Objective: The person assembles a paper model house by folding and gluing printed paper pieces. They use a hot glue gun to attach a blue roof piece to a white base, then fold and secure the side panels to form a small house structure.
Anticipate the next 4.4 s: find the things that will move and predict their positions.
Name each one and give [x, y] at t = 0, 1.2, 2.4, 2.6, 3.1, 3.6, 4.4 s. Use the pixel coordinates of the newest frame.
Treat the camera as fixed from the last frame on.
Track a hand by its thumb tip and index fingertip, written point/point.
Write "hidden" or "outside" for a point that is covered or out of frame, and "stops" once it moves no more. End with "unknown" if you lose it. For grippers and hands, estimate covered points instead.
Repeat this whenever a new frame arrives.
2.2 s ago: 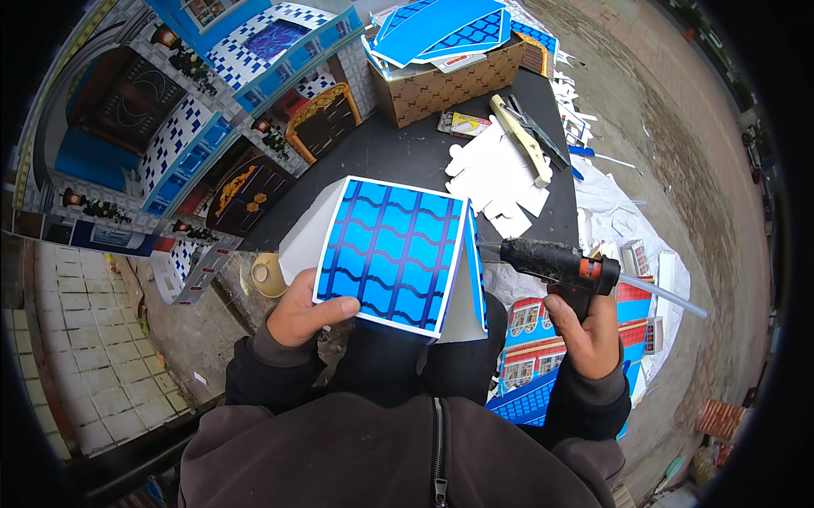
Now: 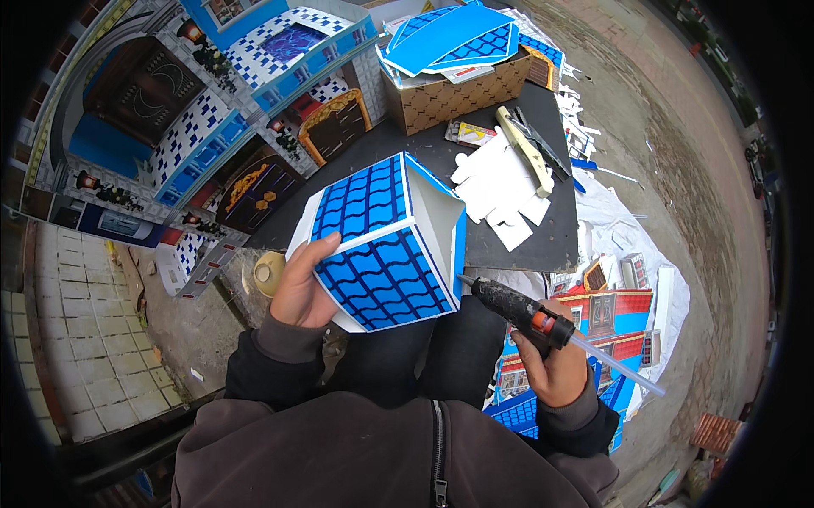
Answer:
blue tiled paper roof piece: [379, 244] [394, 250] [399, 269] [402, 271] [410, 270] [413, 257] [410, 249]
black hot glue gun: [524, 315] [520, 207] stops
left hand: [330, 236]/[360, 215] [344, 249]/[370, 221] [366, 265]/[386, 236] [367, 265]/[389, 237] [373, 260]/[403, 241] [358, 248]/[399, 230] [345, 247]/[388, 226]
right hand: [514, 339]/[528, 311] [531, 235]/[539, 227] [485, 290]/[485, 276] [488, 289]/[486, 275] [476, 286]/[473, 262] [460, 301]/[466, 259] [450, 295]/[455, 261]

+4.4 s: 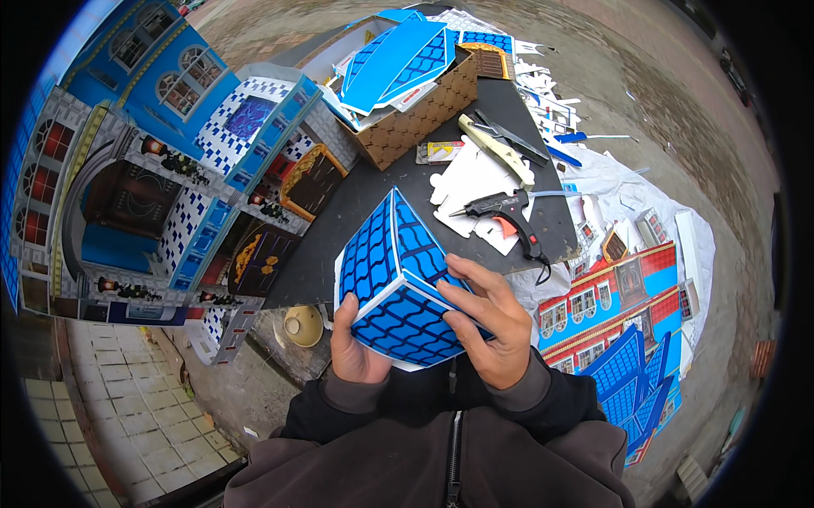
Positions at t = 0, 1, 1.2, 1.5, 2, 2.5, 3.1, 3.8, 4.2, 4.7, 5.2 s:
blue tiled paper roof piece: [401, 282] [396, 277] [394, 276] [391, 266] [381, 270] [374, 277] [380, 284] [386, 288] [377, 283] [377, 285] [420, 269]
left hand: [342, 294]/[381, 263] [348, 291]/[380, 258] [366, 300]/[378, 264] [403, 327]/[386, 280] [407, 332]/[373, 278] [410, 338]/[374, 283] [418, 343]/[393, 292] [423, 349]/[402, 300] [407, 341]/[381, 291] [407, 341]/[382, 292] [435, 398]/[439, 337]
right hand: [446, 316]/[439, 285] [472, 323]/[447, 287] [468, 330]/[459, 271] [454, 310]/[458, 240] [451, 291]/[448, 235] [452, 288]/[442, 242] [451, 277]/[457, 262] [448, 268]/[454, 259] [433, 306]/[425, 245] [442, 293]/[420, 238] [494, 269]/[471, 222]

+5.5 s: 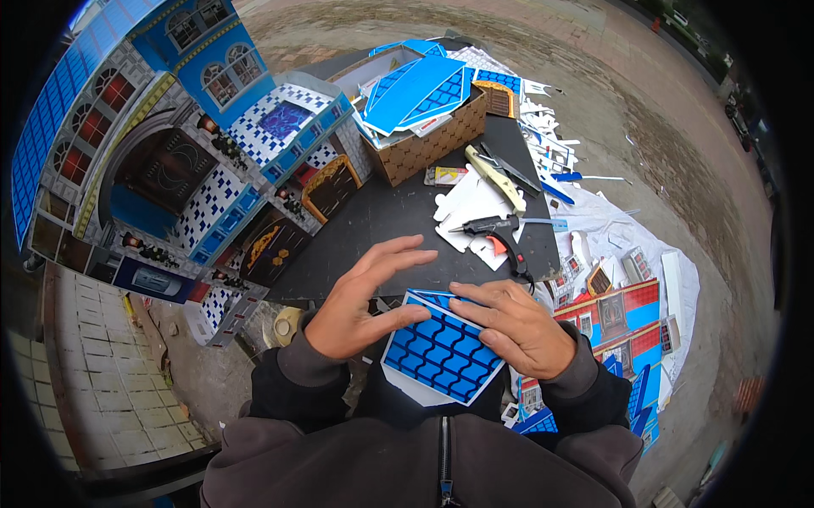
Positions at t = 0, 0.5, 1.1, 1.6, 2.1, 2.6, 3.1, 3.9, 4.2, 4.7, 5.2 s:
blue tiled paper roof piece: [441, 351] [442, 361] [444, 368] [447, 362] [444, 362] [449, 365] [447, 355] [382, 289] [384, 291] [385, 290] [394, 287]
left hand: [423, 327]/[427, 266] [438, 324]/[448, 308] [461, 329]/[466, 320] [439, 309]/[448, 301] [442, 309]/[448, 300] [448, 312]/[452, 306] [435, 300]/[440, 297] [370, 264]/[366, 233] [375, 262]/[373, 233] [369, 278]/[356, 229] [383, 330]/[361, 233]
right hand: [485, 336]/[457, 303] [482, 347]/[464, 309] [479, 342]/[457, 307] [488, 334]/[466, 305] [473, 326]/[459, 302] [468, 325]/[455, 303] [482, 326]/[463, 300] [412, 256]/[410, 233] [418, 263]/[407, 237] [429, 322]/[434, 277] [459, 298]/[454, 273]

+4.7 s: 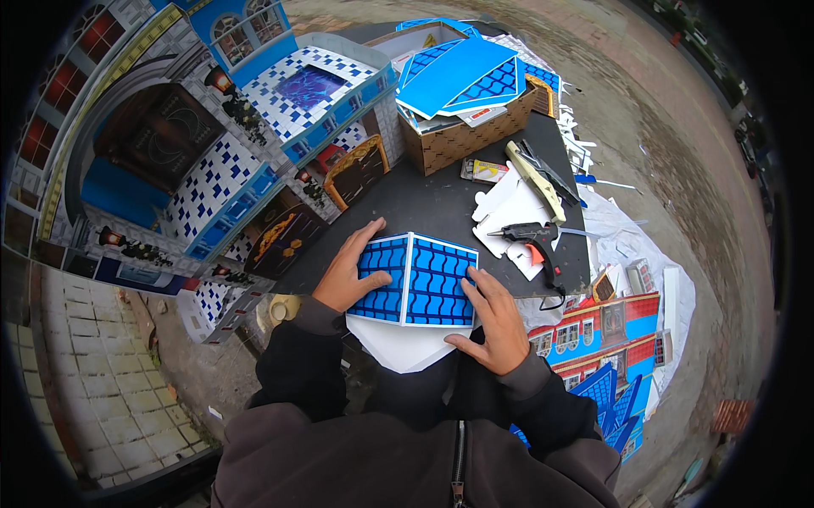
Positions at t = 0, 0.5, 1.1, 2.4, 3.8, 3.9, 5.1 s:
blue tiled paper roof piece: [411, 292] [422, 290] [444, 292] [471, 305] [413, 229] [413, 231] [418, 236]
left hand: [394, 277]/[380, 219] [406, 335]/[388, 226] [407, 293]/[398, 231] [446, 313]/[423, 243] [435, 245]/[356, 198] [437, 248]/[358, 199] [435, 255]/[366, 197]
right hand: [455, 329]/[466, 282] [490, 306]/[488, 279] [494, 311]/[490, 282] [529, 318]/[528, 310] [424, 285]/[449, 221] [424, 285]/[450, 222] [435, 290]/[469, 236]

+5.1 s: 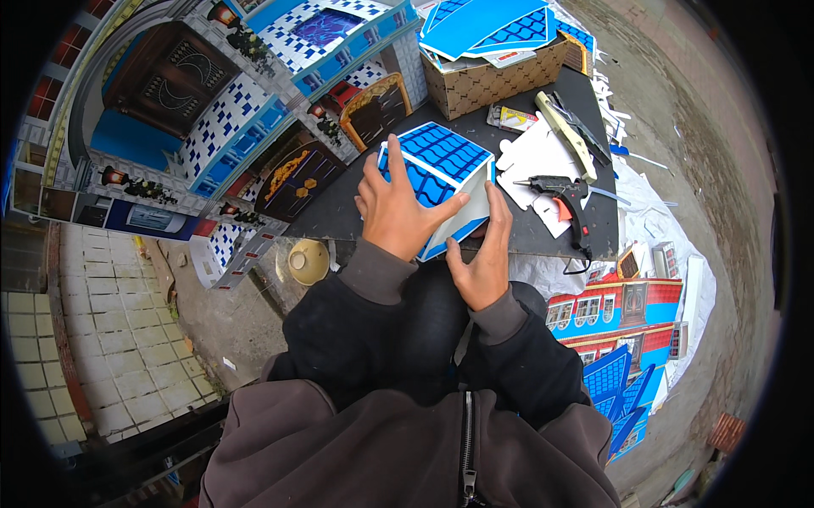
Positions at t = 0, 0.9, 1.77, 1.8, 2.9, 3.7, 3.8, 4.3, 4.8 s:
blue tiled paper roof piece: [439, 180] [436, 177] [433, 175] [434, 175] [435, 201] [436, 204] stops
black hot glue gun: [560, 192] [560, 192] [560, 192] [560, 192] [596, 227] [527, 274] [526, 273] [532, 269] [540, 262]
left hand: [456, 201]/[385, 138] [458, 201]/[385, 139] [454, 215]/[385, 142] [455, 215]/[385, 141] [432, 262]/[392, 156] unknown
right hand: [454, 240]/[493, 183] [448, 232]/[483, 175] [461, 221]/[469, 172] [461, 222]/[469, 172] [590, 256]/[588, 234] [518, 301]/[521, 281] [517, 301]/[520, 281] [522, 299]/[529, 275] [529, 290]/[541, 267]

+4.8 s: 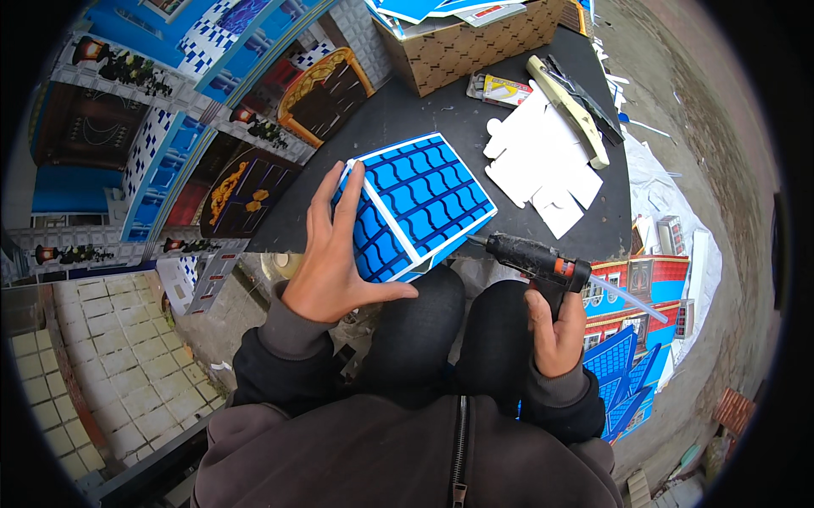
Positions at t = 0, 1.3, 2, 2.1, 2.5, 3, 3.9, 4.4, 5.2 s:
blue tiled paper roof piece: [412, 210] [399, 187] [395, 179] [395, 180] [404, 170] [407, 165] [391, 168] [389, 171] [392, 162]
black hot glue gun: [541, 265] [535, 284] [499, 267] [498, 268] [503, 270] [581, 240] [491, 190] [482, 190] [524, 177]
left hand: [411, 297]/[357, 163] [419, 254]/[336, 146] [426, 237]/[338, 139] [426, 232]/[337, 137] [481, 201]/[377, 104] [443, 240]/[363, 123] [419, 199]/[363, 125] [407, 187]/[362, 125] [424, 202]/[374, 136]
right hand: [528, 298]/[542, 268] [522, 310]/[540, 277] [492, 288]/[511, 260] [491, 286]/[509, 260] [495, 292]/[518, 263] [573, 260]/[562, 241] [469, 224]/[457, 201] [454, 224]/[455, 207] [504, 208]/[504, 175]

